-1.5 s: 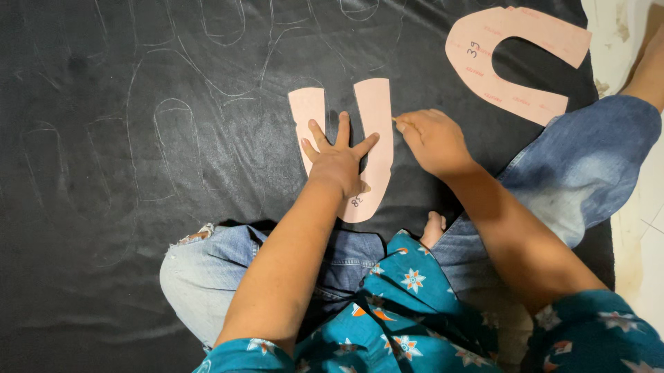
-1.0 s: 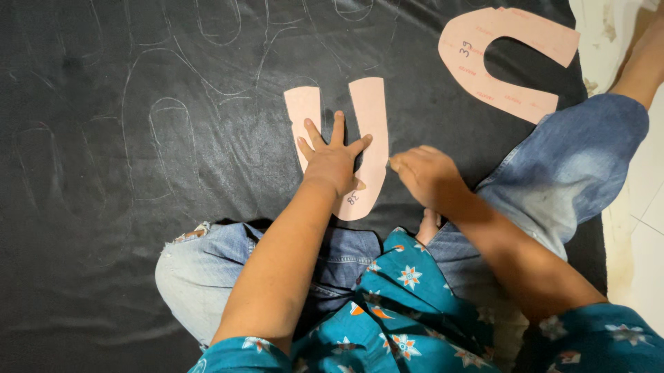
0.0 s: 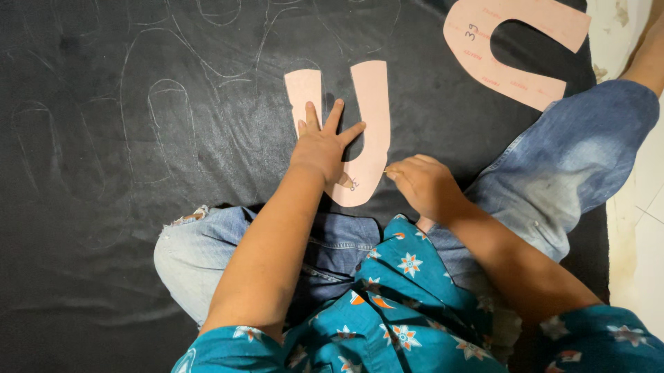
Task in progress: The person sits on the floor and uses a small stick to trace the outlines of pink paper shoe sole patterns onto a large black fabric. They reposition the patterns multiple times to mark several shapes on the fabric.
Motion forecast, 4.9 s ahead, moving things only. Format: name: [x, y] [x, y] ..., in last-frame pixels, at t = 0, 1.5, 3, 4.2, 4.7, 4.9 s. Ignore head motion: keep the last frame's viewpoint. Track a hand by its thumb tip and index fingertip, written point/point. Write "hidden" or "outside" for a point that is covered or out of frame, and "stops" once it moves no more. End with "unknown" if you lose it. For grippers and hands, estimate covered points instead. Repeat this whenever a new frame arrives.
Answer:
small thin tracing stick: [388, 171] [345, 211] [310, 165] [305, 156] [299, 141] [303, 120]
left hand: [346, 189]/[362, 121] [334, 182]/[327, 108] [313, 133]/[325, 105] [359, 162]/[354, 136] [357, 161]/[358, 138] [348, 165]/[337, 140]
right hand: [393, 177]/[389, 175] [352, 216]/[346, 210] [313, 170]/[312, 166] [305, 154]/[306, 157] [302, 138]/[300, 141] [313, 116]/[308, 112]

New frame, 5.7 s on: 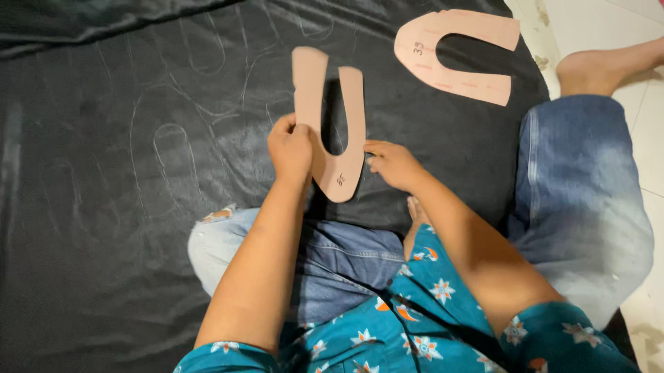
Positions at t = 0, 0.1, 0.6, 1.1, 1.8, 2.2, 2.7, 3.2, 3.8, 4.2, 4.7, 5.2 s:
pink paper shoe pattern marked 38: [338, 170] [343, 143] [345, 76] [360, 32] [408, 32] [435, 49] [397, 78] [397, 78] [397, 78] [397, 78] [397, 78] [391, 61]
pink paper shoe pattern marked 39: [422, 50] [422, 50] [422, 50] [422, 50] [478, 30] [508, 36] stops
small thin tracing stick: [363, 149] [372, 150] [417, 154] hidden hidden hidden hidden outside hidden hidden hidden hidden
large black fabric: [247, 166] [247, 166] [247, 166] [247, 166] [241, 156] [240, 149] [242, 137] [243, 136] [244, 128] stops
left hand: [304, 127]/[306, 119] [311, 113]/[314, 105] [328, 150]/[340, 144] [305, 103]/[301, 90] [295, 125]/[281, 108] [339, 148]/[314, 120] [316, 128]/[295, 109] [313, 135]/[294, 115] [314, 133]/[295, 113] [316, 132]/[296, 111] [328, 132]/[308, 106] [377, 160]/[351, 119]
right hand: [372, 157]/[366, 145] [390, 143]/[385, 141] [416, 112]/[391, 133] [414, 94]/[418, 77] [447, 83]/[463, 61] [465, 95]/[459, 78] outside outside outside [401, 5]/outside [431, 128]/[445, 116] [422, 108]/[429, 110]

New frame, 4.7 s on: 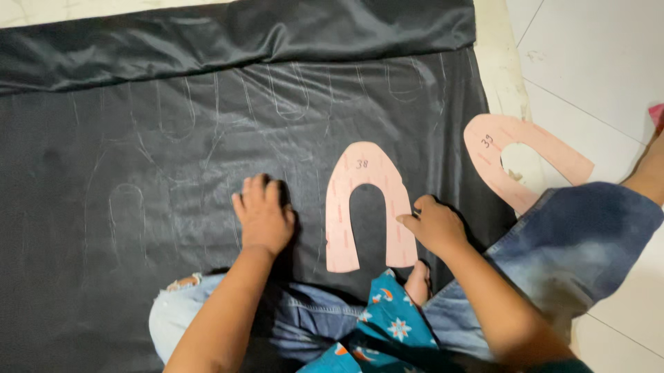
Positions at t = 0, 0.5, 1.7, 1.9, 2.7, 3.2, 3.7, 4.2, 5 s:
pink paper shoe pattern marked 38: [364, 171] [365, 148] [357, 136] stops
left hand: [293, 208]/[276, 179] [338, 247]/[317, 199] [331, 240]/[322, 202] [330, 239]/[321, 202] [329, 241]/[317, 203] [328, 241]/[317, 203] [329, 241]/[323, 205] [330, 240]/[323, 203] [331, 237]/[323, 205]
right hand: [400, 218]/[420, 205] [397, 192]/[407, 192] [396, 175]/[405, 166] stops

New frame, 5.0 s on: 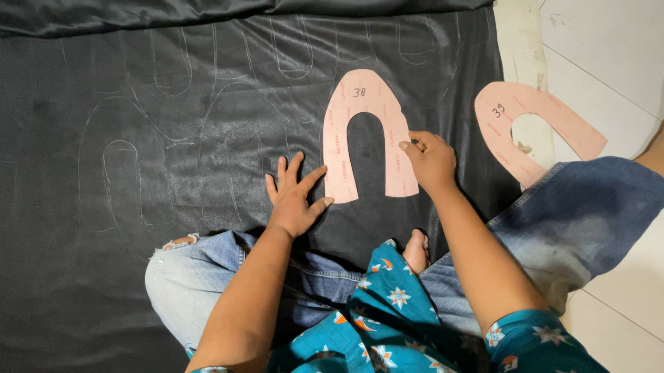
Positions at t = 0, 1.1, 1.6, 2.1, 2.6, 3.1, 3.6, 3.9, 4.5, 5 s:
small thin tracing stick: hidden hidden [362, 152] [329, 188] [331, 171] [331, 162] [331, 118] [336, 104] [357, 71] [377, 65]
left hand: [332, 203]/[325, 170] [330, 203]/[330, 172] [363, 196]/[355, 171] [376, 208]/[380, 186] [377, 205]/[376, 185] [370, 199]/[369, 180] [355, 176]/[356, 150] [349, 167]/[347, 129] [359, 155]/[369, 109] [364, 160]/[385, 115]
right hand: [404, 145]/[412, 136] [401, 144]/[410, 135] [367, 141]/[361, 138] [325, 193]/[326, 194] [338, 173]/[332, 179] [334, 165]/[332, 169] [334, 119]/[332, 125] [337, 101]/[337, 106] [359, 69]/[355, 71] [376, 65]/[372, 67]

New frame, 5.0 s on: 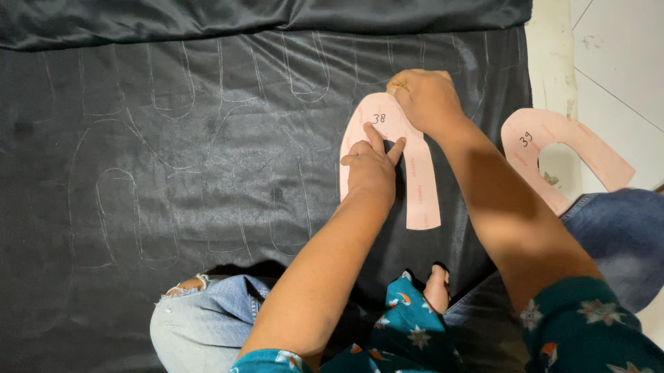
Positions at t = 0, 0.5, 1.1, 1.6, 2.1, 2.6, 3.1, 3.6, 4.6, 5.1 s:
small thin tracing stick: [395, 86] [418, 111] [434, 146] [441, 195] [444, 221] [446, 225] [446, 229] [441, 229] [439, 232] [416, 219]
left hand: [377, 184]/[400, 137] [377, 191]/[403, 140] [415, 196]/[403, 138] [414, 202]/[402, 138] [415, 207]/[403, 145] [405, 217]/[408, 154] [404, 218]/[406, 153] [404, 218]/[405, 154] [404, 219]/[406, 153] [400, 214]/[405, 155]
right hand: [395, 87]/[390, 88] [418, 107]/[415, 108] [437, 147]/[434, 144] [444, 192]/[442, 191] [449, 222]/[443, 217] [455, 233]/[447, 227] [453, 233]/[448, 228] [446, 234]/[441, 229] [440, 236]/[437, 231] [418, 220]/[415, 218]

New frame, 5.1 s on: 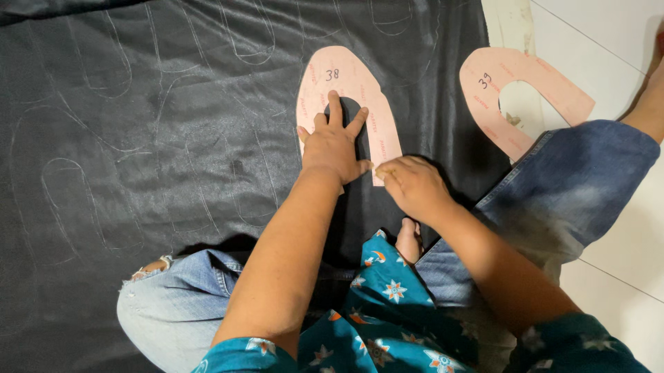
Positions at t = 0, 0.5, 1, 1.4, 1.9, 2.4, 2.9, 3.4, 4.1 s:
small thin tracing stick: [383, 173] [377, 149] [370, 109] [358, 91] [336, 93] [333, 94] [331, 158] [329, 115] [336, 158]
left hand: [367, 170]/[366, 109] [318, 147]/[315, 105] [315, 135]/[315, 102] [310, 126]/[319, 103] [309, 128]/[321, 103] [310, 131]/[321, 105] [318, 155]/[319, 105] [321, 163]/[319, 103] [321, 174]/[318, 103]
right hand: [385, 174]/[382, 173] [381, 150]/[377, 150] [371, 106]/[370, 106] [361, 87]/[359, 85] [336, 88]/[337, 87] [334, 92]/[335, 93] [334, 157]/[334, 155] [328, 117]/[327, 114] [342, 167]/[340, 164]

